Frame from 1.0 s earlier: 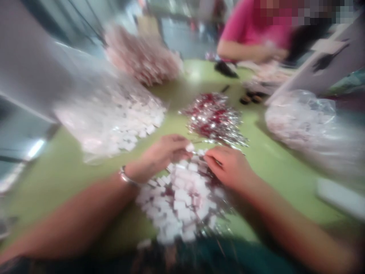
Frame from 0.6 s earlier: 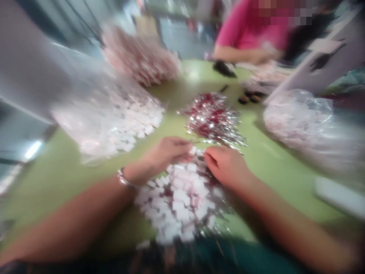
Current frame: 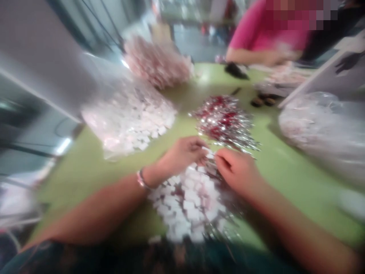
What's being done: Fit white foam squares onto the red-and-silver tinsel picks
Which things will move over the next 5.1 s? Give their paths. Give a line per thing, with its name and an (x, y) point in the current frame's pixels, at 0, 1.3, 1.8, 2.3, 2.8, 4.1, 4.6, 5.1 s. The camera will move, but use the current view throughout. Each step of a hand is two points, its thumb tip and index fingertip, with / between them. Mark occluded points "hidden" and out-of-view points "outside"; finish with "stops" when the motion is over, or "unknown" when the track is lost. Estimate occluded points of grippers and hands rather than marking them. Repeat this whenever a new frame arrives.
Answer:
white foam square: hidden (168, 126) (185, 134) (184, 136) (191, 139) (207, 133) hidden hidden
red-and-silver tinsel pick: hidden (248, 146) (222, 148) (200, 137) (201, 144) (215, 138) hidden hidden
left hand: (209, 153)/(207, 151) (162, 131)/(165, 130) (184, 136)/(186, 135) (184, 135)/(186, 133) (190, 138)/(192, 136) (204, 138)/(207, 137) (198, 178)/(202, 168) (153, 256)/(159, 226)
right hand: (218, 158)/(219, 166) (250, 144)/(250, 152) (218, 148)/(214, 150) (205, 144)/(203, 145) (203, 147)/(200, 150) (210, 143)/(209, 146) unknown

